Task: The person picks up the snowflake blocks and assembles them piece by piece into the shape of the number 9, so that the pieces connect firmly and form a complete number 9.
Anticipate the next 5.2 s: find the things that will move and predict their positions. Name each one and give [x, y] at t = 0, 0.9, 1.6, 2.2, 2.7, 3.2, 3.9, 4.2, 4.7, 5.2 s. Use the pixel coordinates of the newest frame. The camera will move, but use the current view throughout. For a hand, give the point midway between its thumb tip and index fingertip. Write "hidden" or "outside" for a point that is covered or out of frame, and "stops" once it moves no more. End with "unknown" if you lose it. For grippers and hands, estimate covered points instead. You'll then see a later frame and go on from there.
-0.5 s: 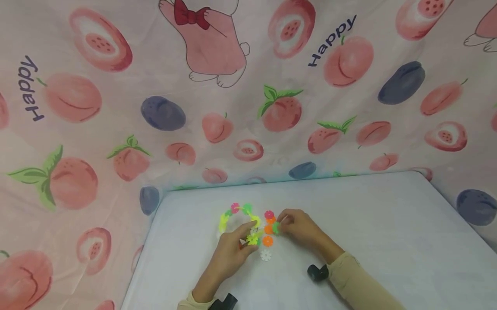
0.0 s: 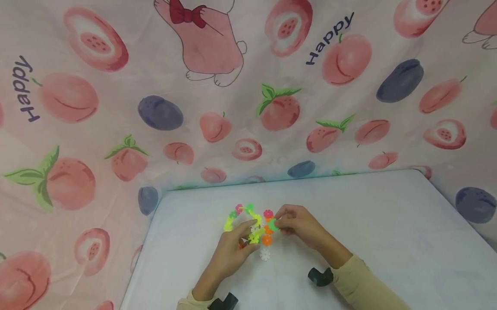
ring of connected snowflake blocks: [242, 224] [243, 225] [243, 227] [243, 227] [239, 223] [232, 221] [230, 221] [230, 221] [233, 222] [235, 222]
green snowflake block: [273, 226] [271, 232] [269, 234] [268, 233] [266, 232] [260, 229] stops
right hand: [276, 221] [272, 228] [272, 232] [271, 230] [273, 221] [270, 229] [275, 231] stops

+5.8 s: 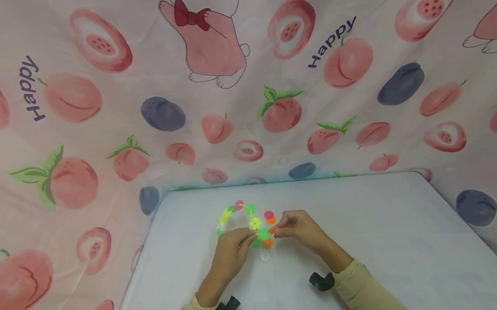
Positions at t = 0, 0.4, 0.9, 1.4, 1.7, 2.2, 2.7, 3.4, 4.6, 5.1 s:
ring of connected snowflake blocks: [239, 222] [241, 223] [240, 224] [240, 224] [243, 223] [243, 223] [239, 224] [237, 223] [232, 215] [231, 215]
orange snowflake block: [273, 229] [273, 230] [270, 231] [270, 230] [270, 230] [270, 232] [268, 234] [268, 234] [263, 232] [262, 230]
pink snowflake block: [269, 215] [269, 215] [269, 215] [269, 215] [268, 215] [269, 214] [272, 221] [279, 226] stops
right hand: [277, 232] [278, 233] [275, 233] [274, 215] [272, 212] [269, 214] [274, 222] [278, 229] stops

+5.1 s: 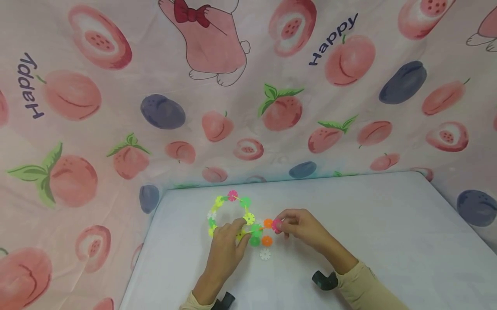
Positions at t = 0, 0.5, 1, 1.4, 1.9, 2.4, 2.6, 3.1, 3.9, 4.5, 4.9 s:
pink snowflake block: [276, 226] [276, 224] [276, 224] [276, 224] [275, 224] [275, 224] [275, 227] [276, 228] [274, 228] [272, 229] [271, 234]
right hand: [276, 226] [275, 225] [276, 225] [276, 225] [276, 225] [274, 224] [275, 227] [275, 228] [273, 225] [273, 233] [269, 240]

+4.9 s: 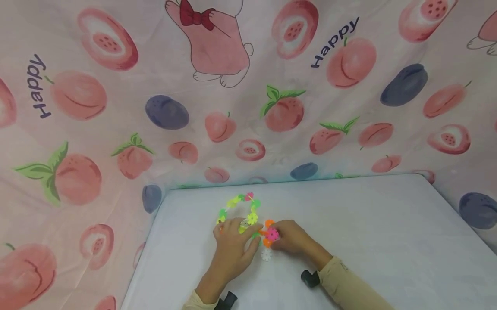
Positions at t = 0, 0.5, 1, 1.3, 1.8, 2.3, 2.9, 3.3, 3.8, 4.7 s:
ring of connected snowflake blocks: [238, 214] [236, 214] [236, 214] [236, 215] [235, 214] [235, 215] [236, 213] [238, 212] [235, 215] [227, 214]
orange snowflake block: [262, 232] [261, 234] [259, 235] [258, 235] [257, 235] [256, 234] [258, 235] [259, 236] [256, 236] [248, 231]
pink snowflake block: [273, 234] [270, 237] [267, 237] [267, 237] [265, 236] [265, 235] [266, 237] [266, 237] [264, 238] [256, 232]
orange snowflake block: [267, 243] [271, 243] [275, 232] [275, 228] [274, 228] [273, 227] [272, 229] [271, 229] [268, 230] [263, 225]
right hand: [270, 241] [273, 239] [277, 230] [278, 227] [277, 227] [277, 228] [276, 229] [276, 232] [273, 231] [269, 235]

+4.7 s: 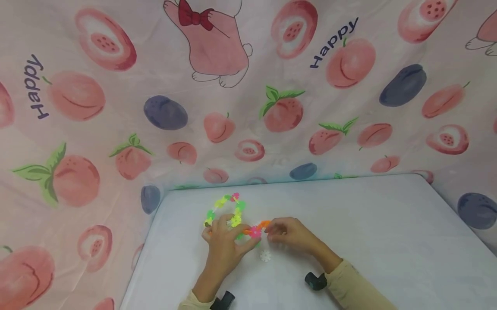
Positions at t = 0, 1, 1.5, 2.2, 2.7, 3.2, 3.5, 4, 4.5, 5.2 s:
pink snowflake block: [256, 232] [251, 230] [249, 229] [255, 234] [256, 237] [257, 240] [256, 240] [257, 241] [252, 238] [245, 235]
orange snowflake block: [262, 226] [256, 223] [255, 221] [262, 227] [264, 231] [264, 234] [263, 234] [262, 235] [259, 235] [254, 231]
white snowflake block: [266, 256] [270, 246] [269, 225] [270, 220] [270, 225] [270, 227] [268, 229] [266, 230] [265, 231] [260, 225]
right hand: [268, 236] [269, 247] [270, 224] [273, 218] [272, 222] [271, 225] [269, 226] [267, 227] [267, 224] [272, 218]

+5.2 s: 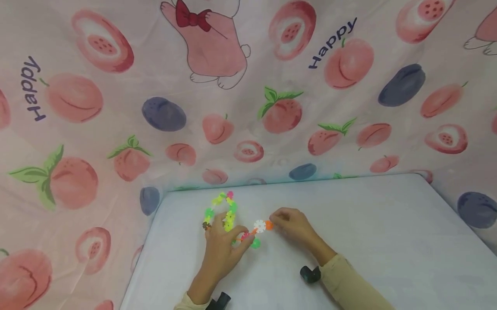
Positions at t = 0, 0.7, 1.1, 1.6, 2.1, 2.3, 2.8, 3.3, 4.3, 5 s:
right hand: [271, 219] [269, 226] [271, 228] [276, 222] [274, 222] [273, 223] [273, 227] [273, 229] [270, 229] [266, 220]

